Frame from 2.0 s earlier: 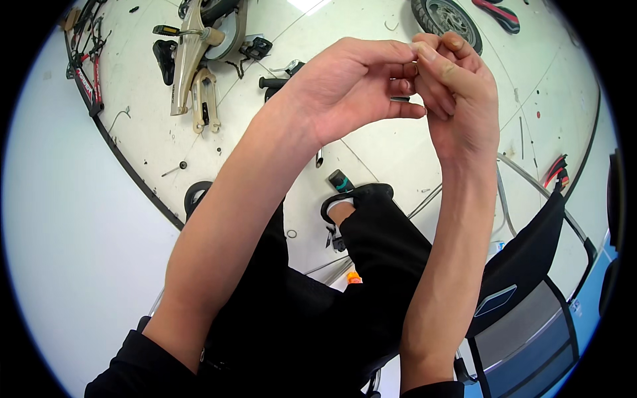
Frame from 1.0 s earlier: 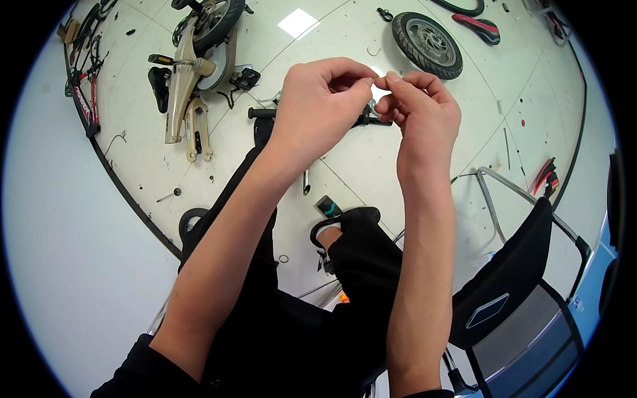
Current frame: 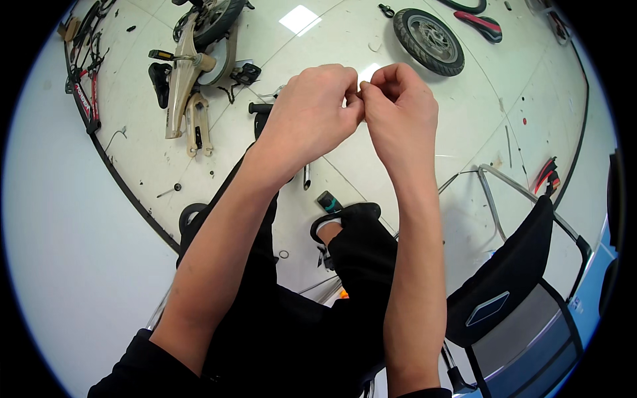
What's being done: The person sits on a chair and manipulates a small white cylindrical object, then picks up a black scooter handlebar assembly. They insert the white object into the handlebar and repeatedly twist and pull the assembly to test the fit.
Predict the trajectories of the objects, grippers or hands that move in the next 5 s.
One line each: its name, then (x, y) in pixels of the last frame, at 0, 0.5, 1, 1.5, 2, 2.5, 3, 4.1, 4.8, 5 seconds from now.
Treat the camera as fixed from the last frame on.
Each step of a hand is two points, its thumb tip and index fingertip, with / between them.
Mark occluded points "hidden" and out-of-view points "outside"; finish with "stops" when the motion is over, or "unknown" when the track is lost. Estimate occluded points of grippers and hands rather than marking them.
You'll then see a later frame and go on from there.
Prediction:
tiny pale yellowish piece: (359, 93) hidden hidden hidden (372, 59) hidden hidden (360, 78) (365, 80) (368, 76)
left hand: (353, 101)/(342, 101) (344, 77)/(343, 91) (366, 67)/(366, 87) (362, 57)/(372, 62) (361, 61)/(364, 65) (372, 77)/(363, 80) (344, 52)/(369, 66) (356, 79)/(354, 77) (356, 84)/(356, 82) (362, 79)/(363, 76)
right hand: (375, 88)/(374, 87) (421, 58)/(408, 71) (462, 67)/(455, 102) (455, 65)/(448, 98) (387, 60)/(363, 51) (389, 64)/(368, 74) (406, 57)/(390, 74) (369, 79)/(364, 80) (369, 83)/(368, 87) (374, 78)/(373, 82)

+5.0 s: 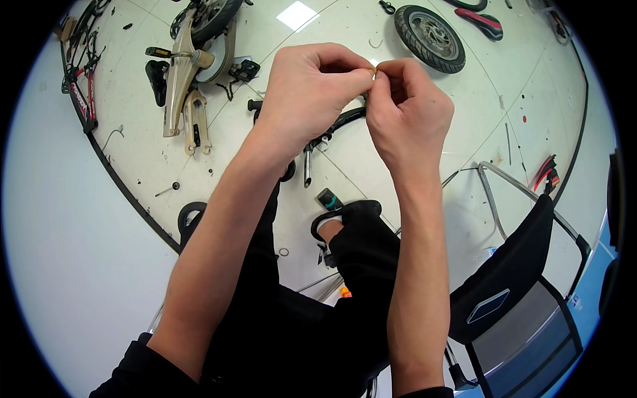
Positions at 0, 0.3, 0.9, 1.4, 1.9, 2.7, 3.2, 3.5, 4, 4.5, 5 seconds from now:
tiny pale yellowish piece: (374, 74) (378, 71) (365, 82) (373, 72) (365, 77) (376, 70) (374, 53) (374, 58) (381, 67) (381, 59) (385, 59)
left hand: (368, 77)/(369, 73) (371, 73)/(375, 69) (354, 85)/(354, 82) (362, 78)/(367, 74) (354, 84)/(357, 81) (363, 77)/(372, 72) (355, 52)/(369, 55) (356, 56)/(368, 61) (368, 72)/(377, 68) (363, 57)/(377, 63) (372, 59)/(391, 66)
right hand: (380, 75)/(379, 79) (382, 74)/(383, 78) (370, 87)/(369, 88) (375, 80)/(375, 86) (371, 84)/(370, 88) (378, 77)/(379, 85) (395, 59)/(379, 60) (387, 63)/(372, 63) (388, 71)/(378, 74) (387, 63)/(377, 64) (398, 66)/(384, 67)

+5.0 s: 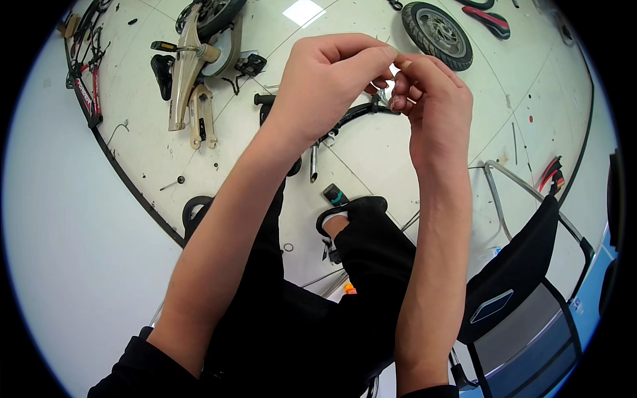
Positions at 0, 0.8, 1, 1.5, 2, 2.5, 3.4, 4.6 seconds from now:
left hand: (383, 53)/(402, 61) (337, 28)/(377, 32) (350, 35)/(386, 46) (380, 52)/(397, 54) (383, 68)/(386, 68) (385, 76)/(387, 71) (356, 117)/(367, 118) (348, 103)/(345, 102)
right hand: (409, 61)/(394, 61) (438, 60)/(424, 57) (456, 67)/(451, 71) (457, 63)/(456, 86) (444, 62)/(436, 72) (433, 57)/(421, 52) (391, 81)/(386, 69) (375, 82)/(365, 79)

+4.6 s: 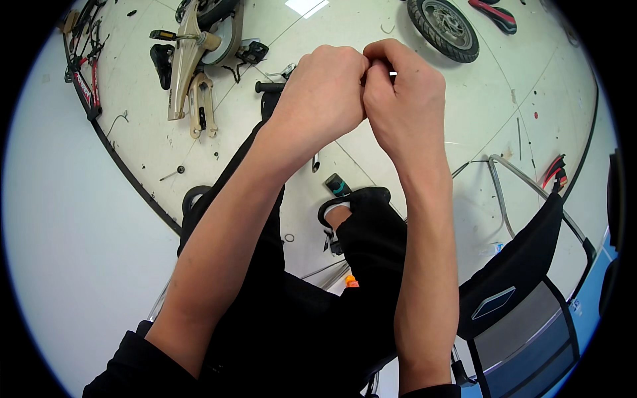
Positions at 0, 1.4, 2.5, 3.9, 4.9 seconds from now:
left hand: (352, 89)/(349, 88) (363, 78)/(354, 78) (369, 97)/(360, 93) (384, 65)/(368, 78) (382, 50)/(385, 57)
right hand: (380, 67)/(370, 64) (388, 59)/(380, 50) (390, 63)/(384, 62) (401, 47)/(393, 42) (418, 41)/(407, 36)

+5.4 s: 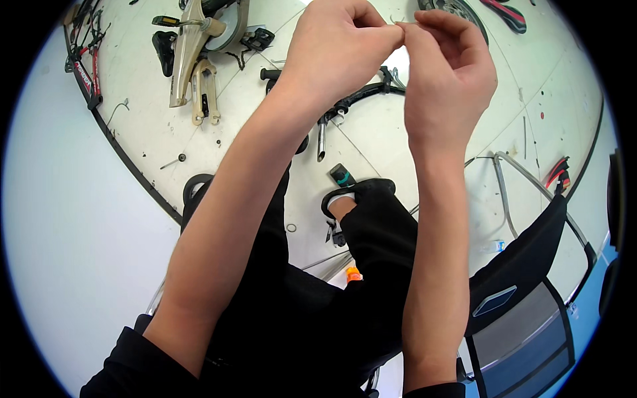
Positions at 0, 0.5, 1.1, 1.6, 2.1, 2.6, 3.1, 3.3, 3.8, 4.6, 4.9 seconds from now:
tiny pale yellowish piece: hidden hidden hidden hidden hidden (399, 30) (394, 27) (392, 26) (402, 11) (413, 28) (410, 30)
left hand: (392, 36)/(384, 43) (389, 18)/(393, 21) (396, 21)/(394, 26) (400, 26)/(398, 33) (396, 17)/(395, 30) (389, 19)/(375, 7) (386, 19)/(366, 8) (386, 19)/(366, 8) (392, 10)/outside (405, 28)/(390, 3) (401, 28)/(385, 2)
right hand: (417, 30)/(423, 19) (434, 29)/(426, 21) (459, 38)/(448, 35) (453, 35)/(441, 31) (449, 38)/(439, 31) (414, 40)/(408, 29) (405, 31)/(404, 27) (404, 29)/(403, 26) (416, 24)/(400, 33) (427, 31)/(396, 27) (426, 32)/(411, 39)

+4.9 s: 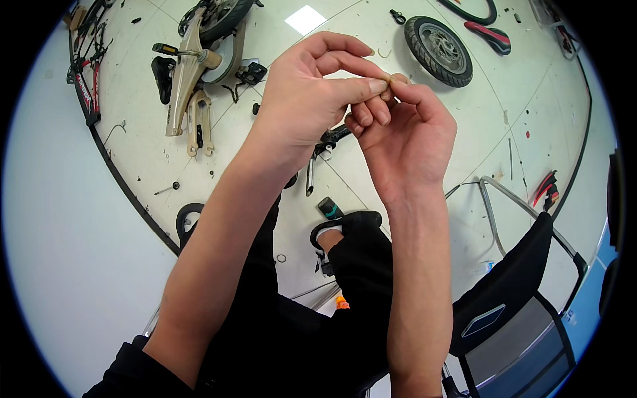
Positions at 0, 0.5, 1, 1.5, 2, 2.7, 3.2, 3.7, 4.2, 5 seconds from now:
tiny pale yellowish piece: (388, 81) (388, 80) (383, 81) (384, 77) (363, 96) hidden hidden hidden hidden hidden
left hand: (379, 81)/(368, 52) (378, 82)/(367, 54) (372, 80)/(364, 53) (366, 78)/(360, 59) (351, 95)/(356, 75) (334, 115)/(335, 101) (359, 101)/(362, 100) (359, 82)/(357, 91) (377, 67)/(379, 75) (363, 78)/(370, 88)
right hand: (403, 82)/(388, 91) (404, 83)/(395, 97) (397, 86)/(365, 76) (393, 81)/(375, 86) (372, 105)/(370, 109) (354, 122)/(363, 136) (380, 117)/(380, 127) (370, 111)/(371, 112) (398, 84)/(385, 83) (373, 94)/(365, 82)

